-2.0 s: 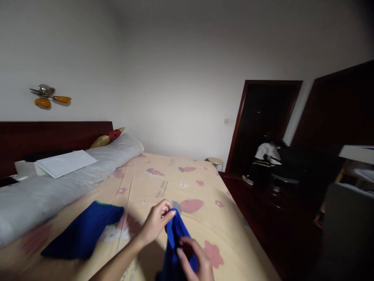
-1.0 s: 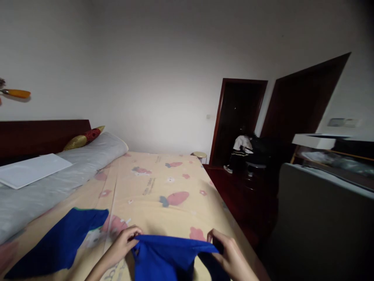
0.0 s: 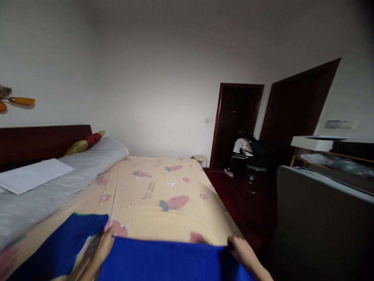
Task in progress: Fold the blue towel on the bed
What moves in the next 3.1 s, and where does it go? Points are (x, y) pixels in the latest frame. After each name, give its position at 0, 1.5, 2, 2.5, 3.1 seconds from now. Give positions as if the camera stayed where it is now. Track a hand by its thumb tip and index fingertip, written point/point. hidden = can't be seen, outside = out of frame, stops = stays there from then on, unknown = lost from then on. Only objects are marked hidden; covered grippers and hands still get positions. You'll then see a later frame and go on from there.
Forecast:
blue towel: (172, 261) (164, 265) stops
left hand: (113, 230)/(118, 228) outside (149, 272)/(153, 254) outside/(96, 270) (122, 269)/(122, 254)

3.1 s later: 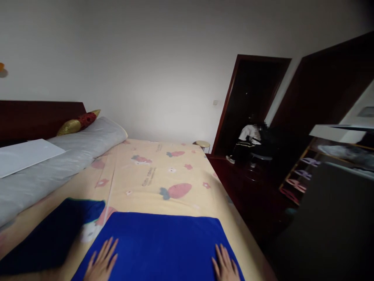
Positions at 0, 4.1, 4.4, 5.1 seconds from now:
blue towel: (164, 248) (172, 245) (169, 232) (170, 216)
left hand: (120, 257)/(120, 241) (172, 203)/(168, 200) (157, 173)/(156, 172) (131, 177)/(130, 176)

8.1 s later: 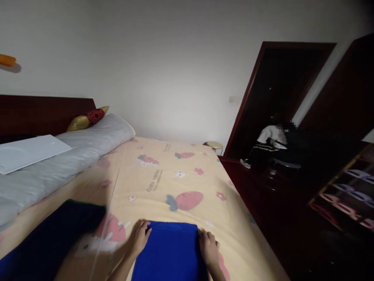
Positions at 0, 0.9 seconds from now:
left hand: (147, 228)/(150, 226) (162, 238)/(167, 224)
right hand: (202, 237)/(199, 230) (177, 240)/(176, 228)

